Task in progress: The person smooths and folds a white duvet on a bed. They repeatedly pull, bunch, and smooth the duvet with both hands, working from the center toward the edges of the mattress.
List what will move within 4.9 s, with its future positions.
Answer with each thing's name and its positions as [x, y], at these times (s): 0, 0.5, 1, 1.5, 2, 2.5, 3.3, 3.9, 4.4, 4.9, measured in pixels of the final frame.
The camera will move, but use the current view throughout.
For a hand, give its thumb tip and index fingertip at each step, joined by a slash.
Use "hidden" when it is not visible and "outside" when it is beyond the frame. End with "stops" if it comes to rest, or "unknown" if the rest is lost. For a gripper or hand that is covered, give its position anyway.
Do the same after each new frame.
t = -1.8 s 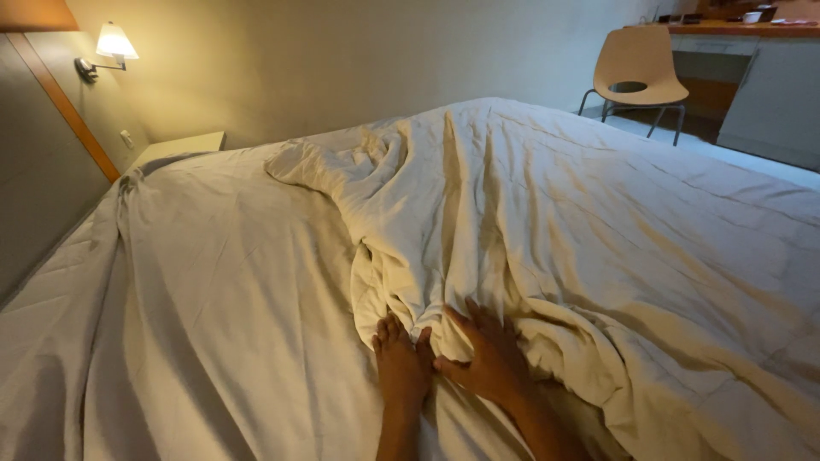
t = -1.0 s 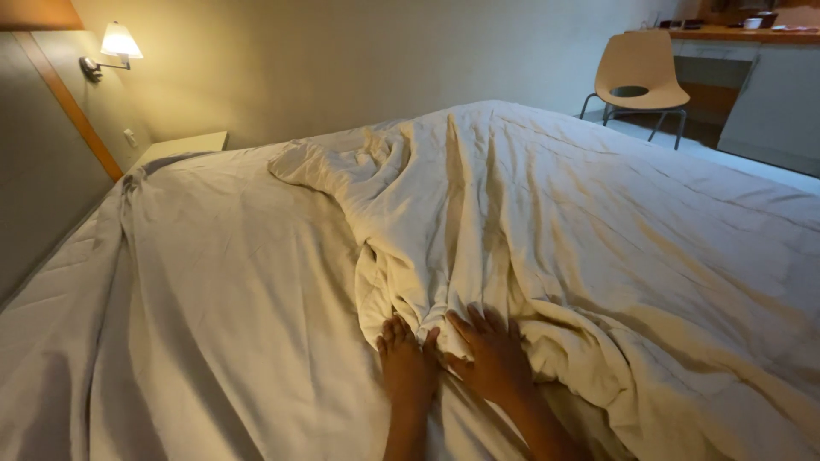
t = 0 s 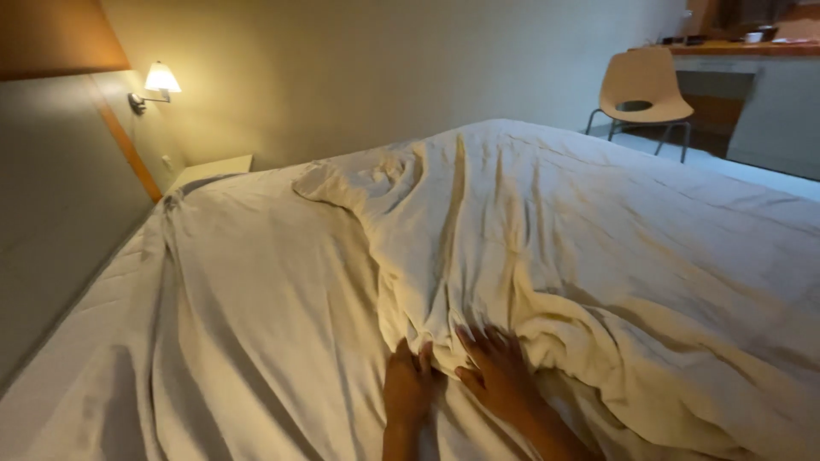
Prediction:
white duvet: [557, 262] [609, 267] [614, 266] [597, 241] [582, 244] [572, 239] [588, 243] [597, 239] [606, 245] [603, 244]
left hand: [430, 346]/[415, 344] [515, 375]/[495, 340] [498, 358]/[493, 329] [491, 253]/[500, 225] [523, 245]/[529, 226] [535, 250]/[538, 235] [540, 279]/[520, 256] [527, 283]/[528, 265] [524, 315]/[518, 284] [520, 303]/[522, 289]
right hand: [460, 373]/[462, 330] [560, 384]/[557, 340] [570, 366]/[565, 324] [583, 264]/[578, 237] [603, 251]/[599, 230] [608, 261]/[601, 248] [558, 281]/[569, 257] [554, 285]/[553, 271] [549, 310]/[551, 276] [560, 306]/[549, 282]

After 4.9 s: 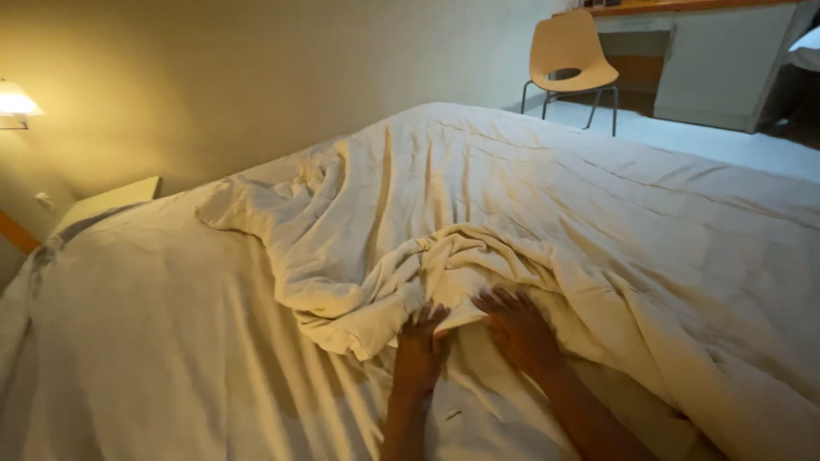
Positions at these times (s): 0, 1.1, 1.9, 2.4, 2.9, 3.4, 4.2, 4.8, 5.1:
white duvet: [525, 250] [533, 265] [536, 281] [533, 271] [534, 270] [515, 281] [488, 324] [521, 332] [514, 316]
left hand: [445, 328]/[447, 310] [445, 370]/[447, 360] [454, 413]/[454, 395] [497, 427]/[454, 364] [476, 437]/[475, 375] [470, 435]/[467, 398] outside outside/[452, 449] outside/[478, 454]
right hand: [488, 324]/[474, 298] [495, 366]/[486, 344] [512, 412]/[499, 379] [502, 429]/[494, 367] [531, 420]/[497, 357] [519, 427]/[502, 371] outside/[431, 457] outside outside/[508, 433]

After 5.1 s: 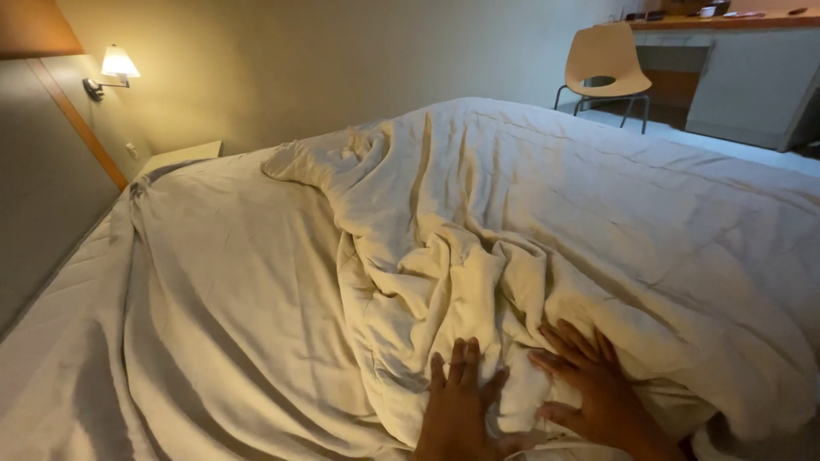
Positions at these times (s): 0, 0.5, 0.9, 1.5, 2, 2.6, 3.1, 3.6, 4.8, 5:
white duvet: [545, 256] [544, 253] [546, 253] [550, 247] [550, 245] [554, 255] [540, 263] [554, 263] [593, 251] [592, 250]
left hand: [529, 442]/[502, 369] [518, 417]/[507, 372] [498, 377]/[490, 345] [518, 362]/[468, 289] [524, 373]/[496, 316] [506, 365]/[494, 341] [464, 384]/[457, 368] [397, 389]/[390, 366] [559, 419]/[523, 337] [559, 416]/[525, 336]
right hand: [537, 411]/[530, 353] [540, 428]/[532, 356] [520, 381]/[524, 319] [515, 361]/[524, 287] [517, 360]/[526, 298] [524, 354]/[532, 328] [488, 373]/[502, 359] [422, 391]/[445, 384] [580, 360]/[570, 329] [580, 358]/[569, 329]

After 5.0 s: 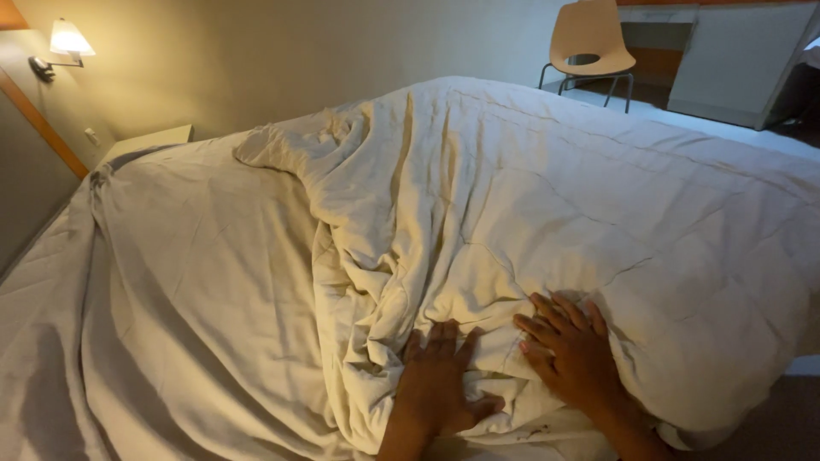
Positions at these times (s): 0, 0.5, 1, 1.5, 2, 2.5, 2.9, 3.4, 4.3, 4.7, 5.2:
white duvet: [538, 241] [535, 241] [514, 238] [486, 223] [471, 209] [474, 210] [481, 212] [502, 231] [497, 233] [511, 248] [515, 264]
left hand: [500, 407]/[472, 328] [476, 386]/[465, 331] [446, 286]/[446, 250] [439, 213]/[440, 194] [442, 213]/[440, 199] [448, 230]/[437, 214] [409, 246]/[420, 235] [424, 277]/[416, 259] [430, 270]/[409, 265] [434, 319]/[418, 295] [445, 387]/[431, 361]
right hand: [526, 348]/[517, 319] [521, 353]/[511, 330] [525, 246]/[529, 238] [501, 198]/[506, 194] [487, 210]/[490, 200] [485, 223]/[481, 217] [480, 199]/[475, 196] [452, 282]/[452, 246] [455, 281]/[455, 257] [478, 295]/[474, 286] [493, 357]/[488, 341]

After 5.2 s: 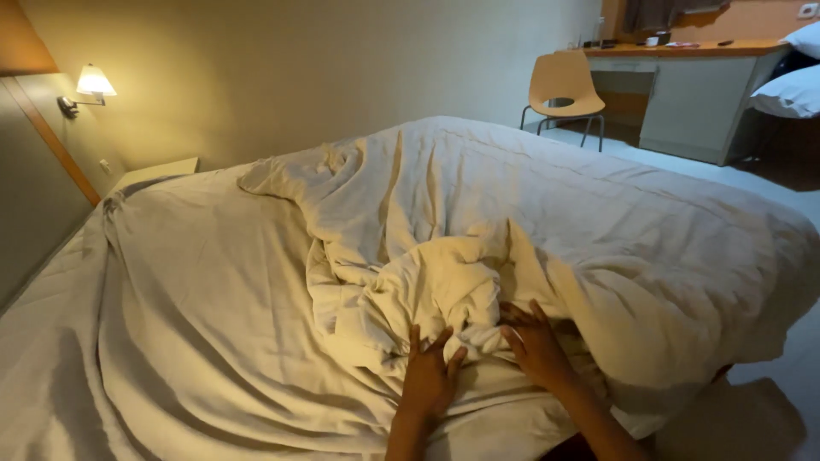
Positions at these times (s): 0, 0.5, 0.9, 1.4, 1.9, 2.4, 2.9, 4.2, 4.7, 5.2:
white duvet: [519, 250] [537, 249] [552, 253] [531, 255] [537, 250] [546, 256] [546, 258] [547, 265] [546, 263] [537, 257]
left hand: [464, 349]/[451, 333] [483, 397]/[469, 375] [526, 394]/[498, 339] [536, 403]/[484, 315] [540, 397]/[479, 318] [558, 415]/[524, 333] [548, 397]/[526, 347] unknown
right hand: [503, 330]/[498, 320] [530, 378]/[522, 365] [540, 367]/[545, 322] [516, 325]/[529, 278] [524, 310]/[530, 281] [566, 349]/[557, 326] [548, 356]/[550, 338] [589, 423]/[586, 396] [501, 324]/[512, 277] [497, 329]/[514, 298]

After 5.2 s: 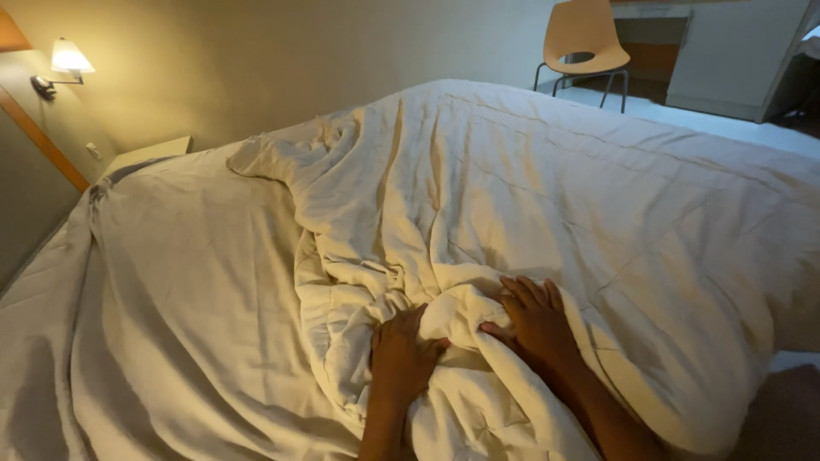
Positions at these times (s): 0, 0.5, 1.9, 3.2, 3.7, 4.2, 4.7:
white duvet: [528, 250] [527, 266] [489, 233] [534, 218] [513, 214] [527, 210] [515, 214]
left hand: [448, 341]/[420, 306] [413, 363]/[393, 343] [365, 315]/[327, 300] [352, 205]/[358, 210] [442, 148]/[430, 146] [502, 183]/[481, 171] [500, 194]/[478, 181]
right hand: [482, 331]/[502, 295] [476, 368]/[486, 338] [364, 375]/[381, 314] [464, 279]/[449, 231] [575, 239]/[561, 195] [598, 238]/[604, 213] [561, 243]/[552, 214]

